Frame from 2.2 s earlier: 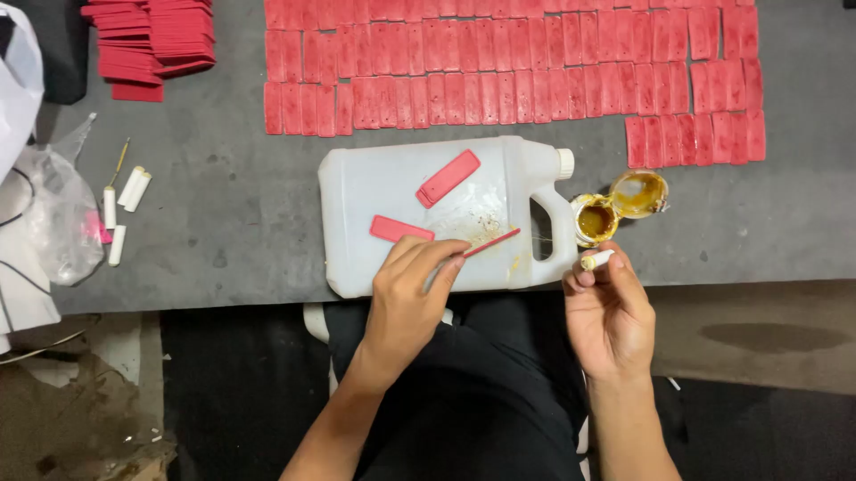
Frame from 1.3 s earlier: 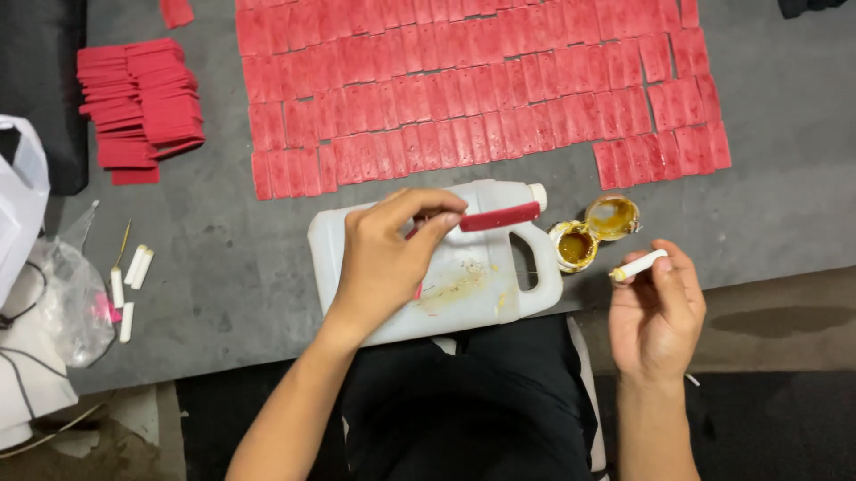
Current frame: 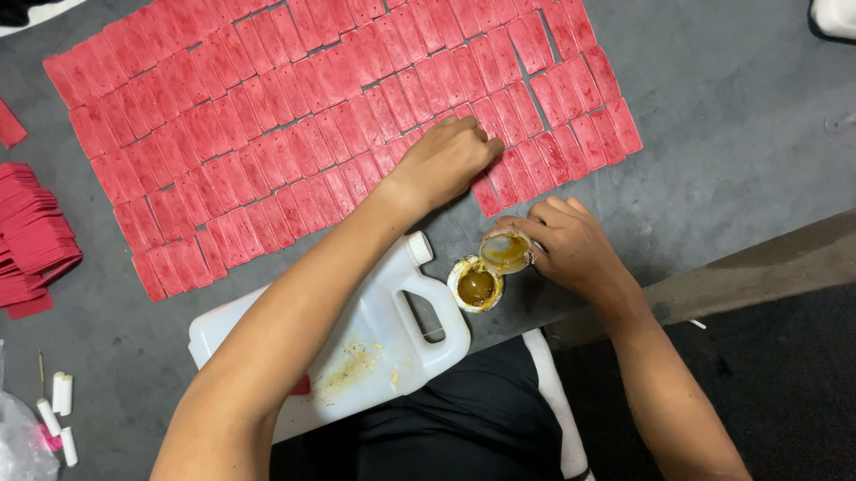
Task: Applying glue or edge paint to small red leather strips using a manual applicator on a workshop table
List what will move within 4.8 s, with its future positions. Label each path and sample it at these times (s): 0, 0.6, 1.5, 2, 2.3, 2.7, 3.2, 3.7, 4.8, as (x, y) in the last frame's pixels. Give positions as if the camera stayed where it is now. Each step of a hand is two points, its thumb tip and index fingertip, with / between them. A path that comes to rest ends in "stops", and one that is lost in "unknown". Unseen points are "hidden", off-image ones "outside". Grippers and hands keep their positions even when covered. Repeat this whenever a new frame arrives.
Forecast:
white glue applicator stick: hidden hidden hidden hidden hidden (557, 242) (556, 307) (547, 328) (491, 278)
red leather strip: (299, 315) (299, 315) (299, 315) (299, 315) (299, 315) (299, 315) (302, 306) (266, 330) (329, 354)
left hand: (474, 157)/(486, 158) (477, 162)/(488, 161) (477, 165)/(483, 166) (478, 164)/(483, 166) (478, 165)/(487, 165) (394, 187)/(401, 182) (297, 354)/(270, 329) (247, 378)/(224, 351) (293, 398)/(284, 390)
right hand: (516, 235)/(507, 225) (510, 234)/(498, 221) (509, 236)/(496, 221) (511, 237)/(496, 222) (511, 235)/(499, 222) (552, 247)/(543, 221) (566, 295)/(576, 279) (555, 329)/(574, 303) (512, 277)/(511, 267)

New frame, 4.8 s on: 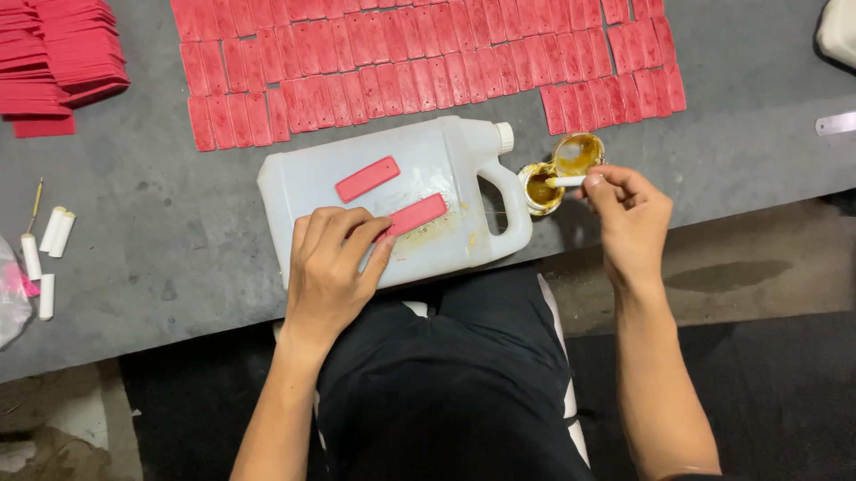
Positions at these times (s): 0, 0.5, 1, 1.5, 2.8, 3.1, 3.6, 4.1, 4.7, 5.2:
white glue applicator stick: (568, 180) (666, 189) (775, 152) (420, 220) (379, 228) (371, 228) (379, 214) (396, 231) (394, 233) (421, 199)
left hand: (393, 233)/(387, 223) (380, 234)/(380, 228) (372, 239)/(372, 231) (373, 244)/(373, 235) (346, 233)/(335, 226) (341, 232)/(333, 220) stops
right hand: (591, 178)/(590, 170) (714, 176)/(703, 188) (780, 196)/(777, 174) (426, 221)/(428, 211) (390, 230)/(385, 228) (385, 231)/(377, 230) (388, 220)/(378, 219) (403, 235)/(398, 233) (407, 231)/(404, 230) (429, 202)/(425, 200)

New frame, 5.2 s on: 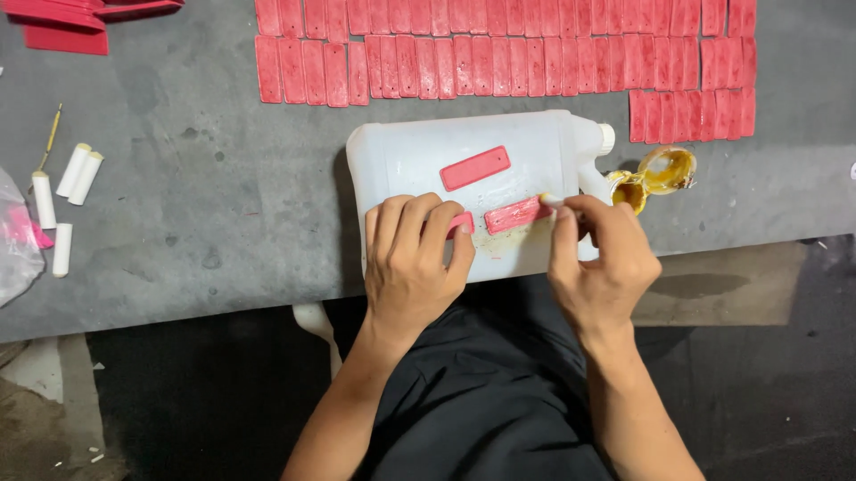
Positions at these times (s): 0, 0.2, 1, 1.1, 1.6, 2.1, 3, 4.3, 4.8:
white glue applicator stick: (555, 203) (500, 219) (530, 220) (566, 205) (555, 206) (563, 220) (541, 234) (510, 249) (576, 208)
left hand: (459, 222)/(457, 216) (459, 221)/(458, 214) (460, 223)/(458, 219) (459, 223)/(457, 219) (460, 223)/(457, 218) (461, 223)/(459, 219) (461, 225)/(459, 214) (450, 223)/(455, 197) (457, 225)/(461, 204)
right hand: (563, 207)/(560, 204) (517, 220)/(514, 217) (546, 221)/(544, 217) (573, 209)/(571, 206) (574, 208)/(571, 205) (572, 224)/(565, 226) (554, 238)/(549, 237) (523, 258)/(516, 256) (585, 208)/(580, 206)

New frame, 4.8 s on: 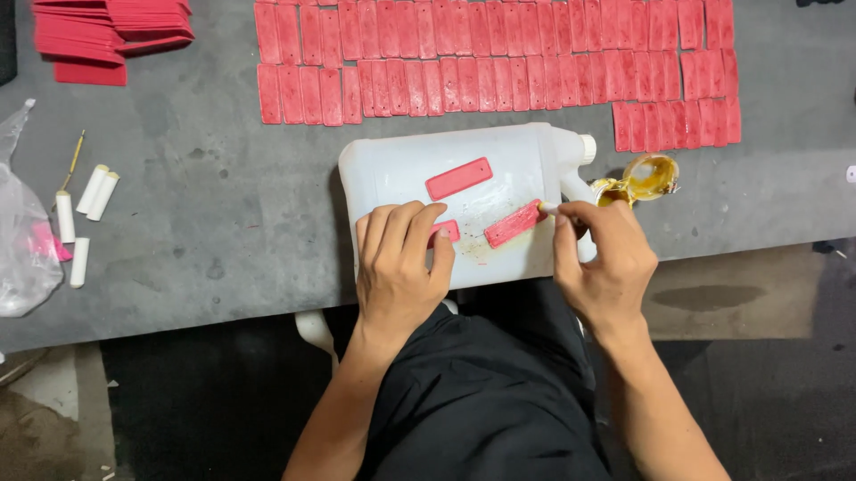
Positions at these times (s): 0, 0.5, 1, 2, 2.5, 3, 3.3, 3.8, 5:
white glue applicator stick: (552, 210) (554, 213) (553, 267) (616, 248) (587, 236) (593, 247) (589, 249) (599, 285) (763, 214)
red leather strip: (515, 223) (516, 223) (516, 223) (531, 238) (531, 237) (531, 238) (532, 239) (538, 243) (740, 177)
left hand: (439, 228)/(441, 209) (446, 237)/(441, 214) (498, 247)/(484, 218) (503, 253)/(508, 239) (501, 253)/(508, 240) (501, 253)/(506, 239) (500, 255)/(505, 241) (507, 260)/(515, 244) (737, 149)/(744, 157)
right hand: (561, 210)/(555, 208) (564, 219)/(559, 220) (566, 271)/(561, 268) (616, 254)/(624, 247) (594, 246)/(587, 244) (602, 266)/(586, 263) (607, 270)/(586, 266) (610, 300)/(606, 298) (756, 211)/(764, 208)

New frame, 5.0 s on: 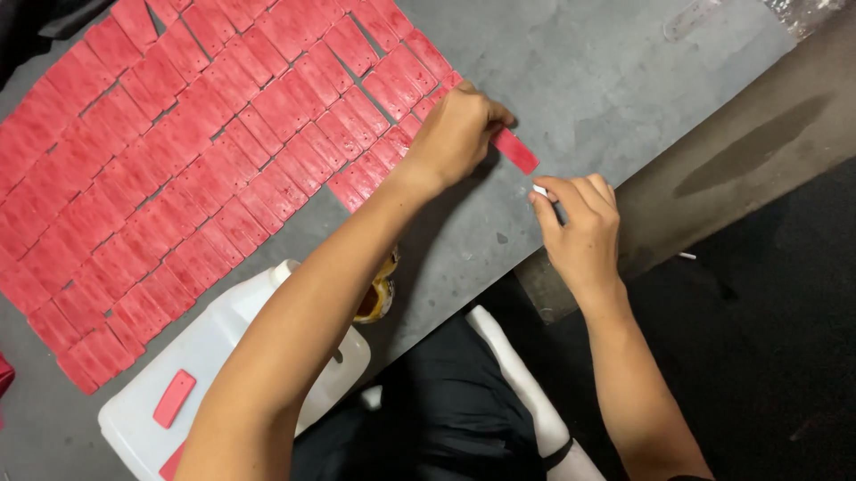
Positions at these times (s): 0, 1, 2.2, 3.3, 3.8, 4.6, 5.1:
white glue applicator stick: (543, 192) (538, 182) (454, 308) (342, 312) (363, 326) (346, 413) (253, 435)
red leather strip: (515, 150) (510, 143) (493, 146) stops
red leather strip: (174, 398) (174, 398) (165, 404) (246, 421) (238, 419) stops
left hand: (493, 122)/(510, 121) (483, 98)/(487, 88) (157, 447)/(125, 435) (218, 459)/(213, 452) (213, 460)/(210, 454) outside outside/(152, 469)
right hand: (536, 191)/(536, 187) (526, 170)/(527, 169) (468, 299)/(473, 290) (342, 305)/(340, 304) (371, 326)/(373, 317) (345, 450)/(372, 410) (255, 436)/(257, 424)

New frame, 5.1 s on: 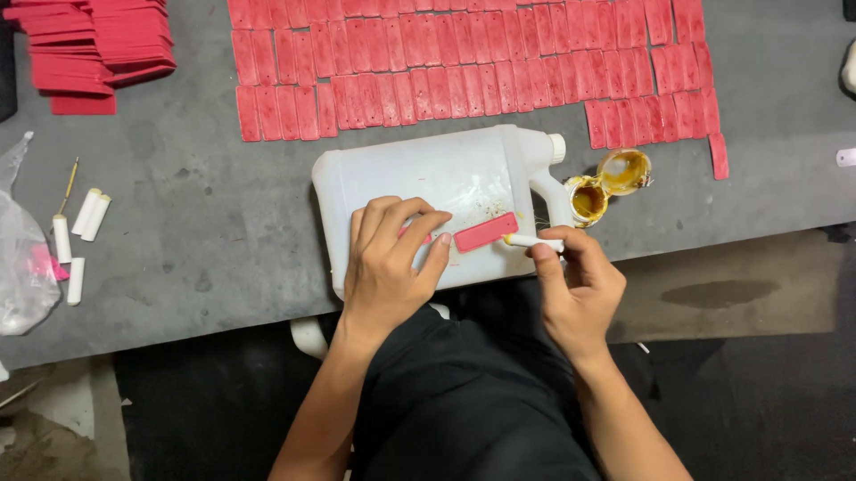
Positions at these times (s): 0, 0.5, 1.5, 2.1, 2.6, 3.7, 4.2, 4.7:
white glue applicator stick: (534, 242) (482, 239) (459, 250) (469, 241) (463, 237) (472, 254) (490, 234) (511, 211)
left hand: (445, 232)/(448, 219) (441, 232)/(441, 219) (424, 226)/(427, 219) stops
right hand: (540, 242)/(545, 234) (482, 246)/(485, 239) (468, 246)/(470, 243) (477, 236)/(477, 234) (471, 232)/(470, 231) (486, 253)/(481, 250) (498, 233)/(495, 231) (516, 212)/(515, 210)

